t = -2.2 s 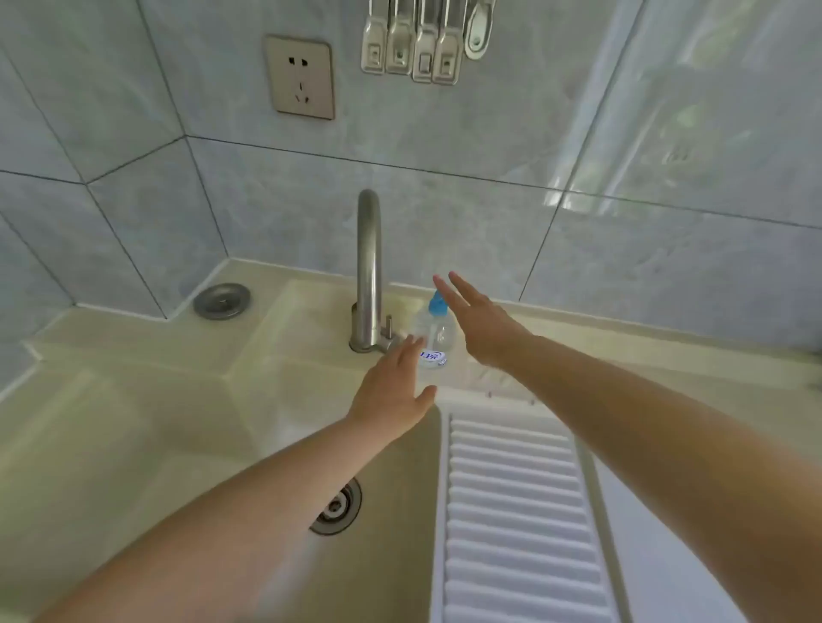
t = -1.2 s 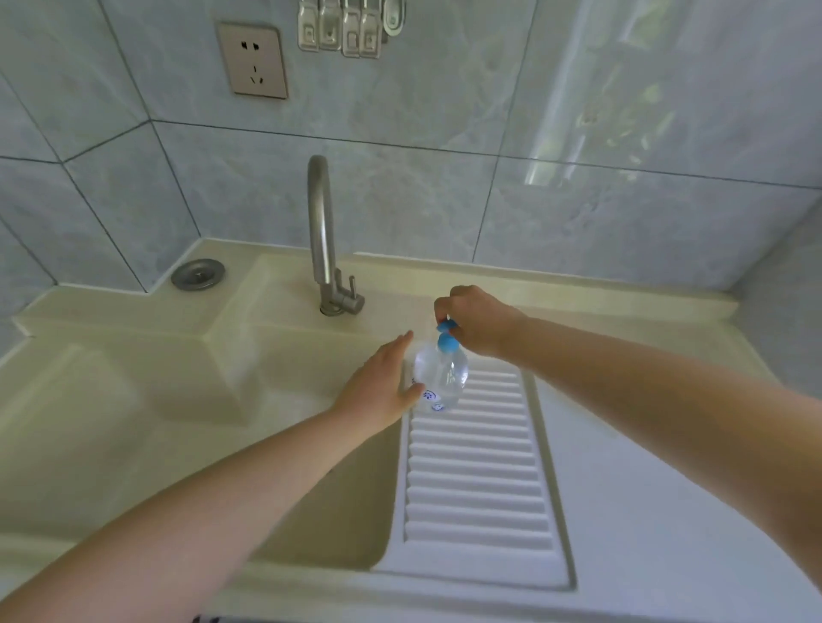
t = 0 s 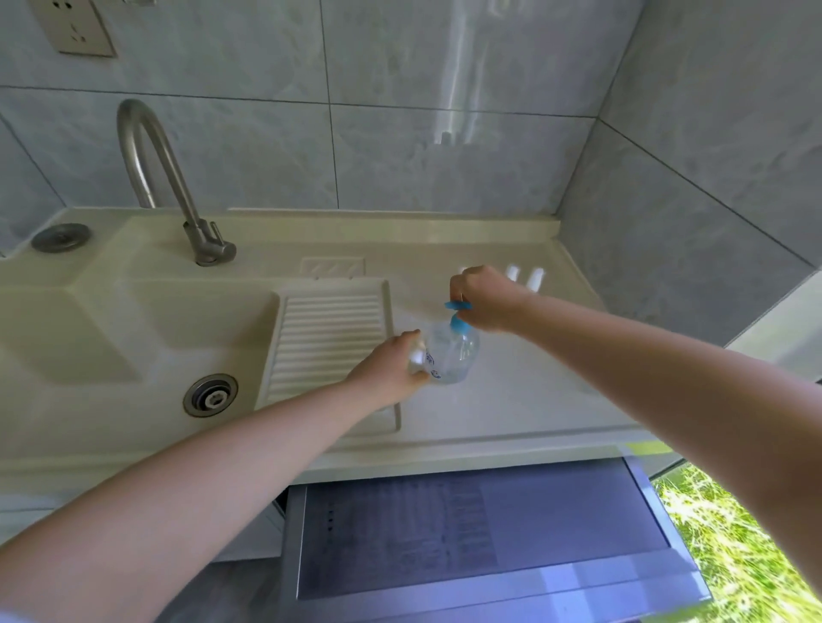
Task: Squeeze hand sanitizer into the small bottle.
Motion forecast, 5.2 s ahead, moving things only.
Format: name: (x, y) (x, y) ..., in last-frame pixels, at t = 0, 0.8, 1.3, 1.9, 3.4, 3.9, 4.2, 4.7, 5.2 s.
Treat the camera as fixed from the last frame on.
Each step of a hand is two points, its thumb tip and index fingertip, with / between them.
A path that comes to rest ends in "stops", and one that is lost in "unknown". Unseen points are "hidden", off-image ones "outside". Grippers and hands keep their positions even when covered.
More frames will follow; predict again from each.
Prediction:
small clear bottle: hidden (470, 305) (462, 301) (420, 273) (429, 370) (425, 372) (417, 373) (419, 381) (425, 380)
white spray cap with dip tube: hidden hidden hidden (449, 245) (470, 322) (466, 317) (449, 321) (477, 297) (554, 282)
left hand: (427, 370)/(414, 326) (445, 360)/(427, 324) (411, 331)/(402, 316) (435, 274)/(412, 238) (460, 361)/(447, 347) (454, 367)/(442, 352) (450, 356)/(433, 342) (452, 362)/(433, 349) (451, 373)/(436, 361)
right hand: (460, 306)/(461, 303) (471, 270)/(454, 252) (458, 273)/(456, 261) (438, 224)/(447, 237) (469, 316)/(466, 274) (432, 321)/(465, 271) (438, 301)/(452, 265) (455, 299)/(460, 272) (550, 271)/(555, 267)

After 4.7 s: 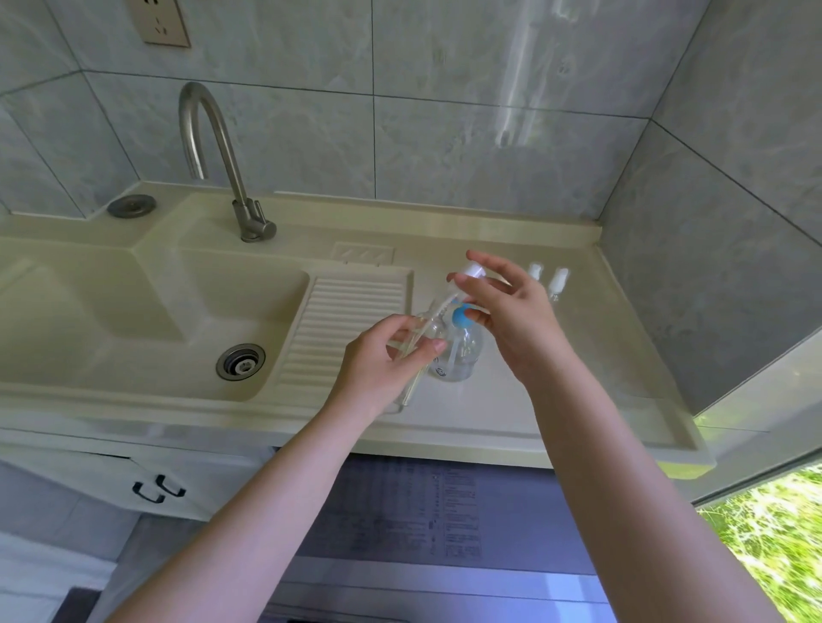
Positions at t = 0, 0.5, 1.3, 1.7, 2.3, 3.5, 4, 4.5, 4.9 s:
small clear bottle: (414, 357) (422, 359) (418, 372) (422, 364) (407, 332) (417, 316) stops
white spray cap with dip tube: (470, 275) (555, 270) (531, 383) (529, 385) stops
left hand: (444, 340)/(431, 329) (446, 353)/(435, 342) (442, 370)/(431, 360) (448, 360)/(437, 348) (426, 338)/(416, 317) (435, 327)/(432, 296) (432, 327)/(430, 296) (433, 326)/(432, 293) (434, 324)/(434, 290)
right hand: (456, 280)/(466, 255) (560, 262)/(567, 259) (529, 381)/(540, 387) (527, 390)/(537, 388) (466, 262)/(463, 277) (461, 279)/(451, 302) (457, 281)/(453, 303) (463, 281)/(462, 296) (462, 279)/(462, 293)

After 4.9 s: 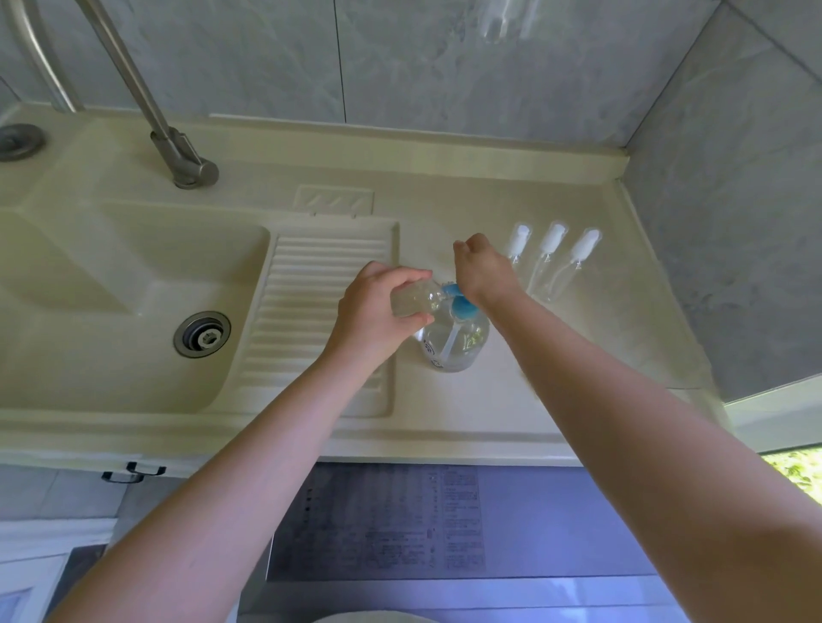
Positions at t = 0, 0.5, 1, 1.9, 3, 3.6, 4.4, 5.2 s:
right hand: (464, 246)/(462, 262) (465, 248)/(459, 263) (466, 238)/(458, 262) (471, 246)/(466, 260) (465, 231)/(467, 248) stops

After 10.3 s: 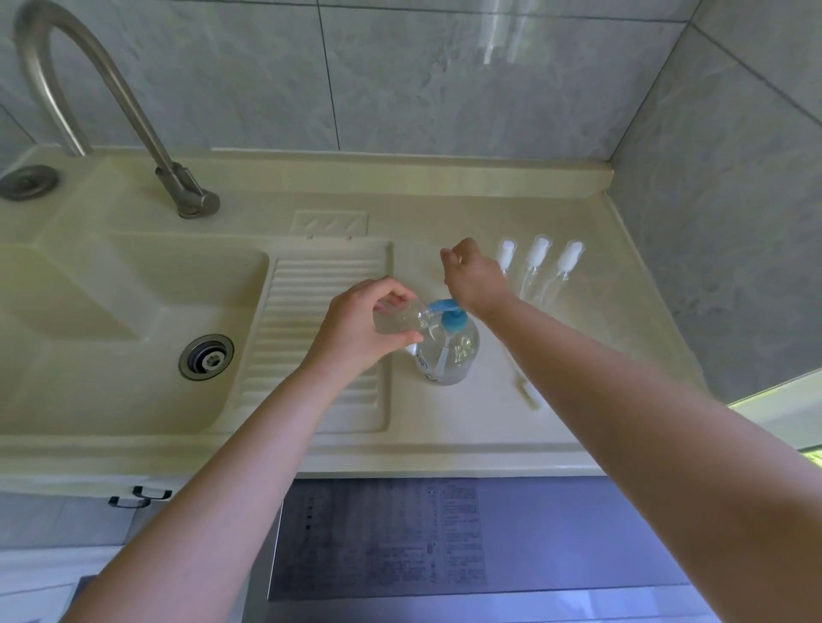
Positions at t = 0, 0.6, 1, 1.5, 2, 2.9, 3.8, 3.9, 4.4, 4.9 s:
right hand: (449, 249)/(452, 262) (449, 243)/(456, 254) (453, 237)/(458, 241) (453, 233)/(460, 236) (455, 243)/(457, 241) (461, 254)/(457, 246) (457, 243)/(459, 236) (460, 239)/(464, 232) stops

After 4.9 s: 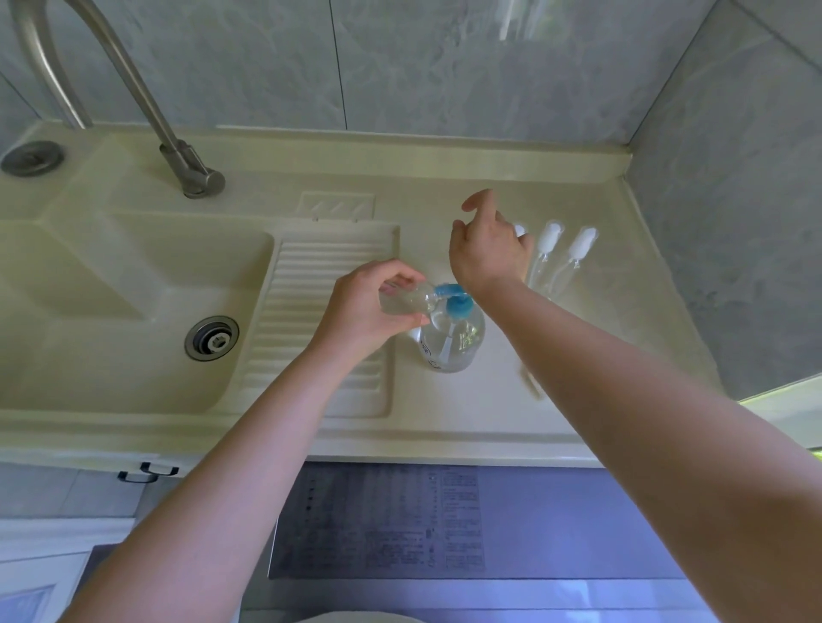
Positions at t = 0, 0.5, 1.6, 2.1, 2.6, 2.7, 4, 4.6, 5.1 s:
right hand: (468, 220)/(473, 209) (473, 223)/(473, 212) (463, 244)/(459, 249) (465, 251)/(458, 248) (467, 249)/(459, 247) (467, 247)/(461, 246) (467, 241)/(466, 238) (465, 242)/(462, 240) (466, 243)/(463, 244)

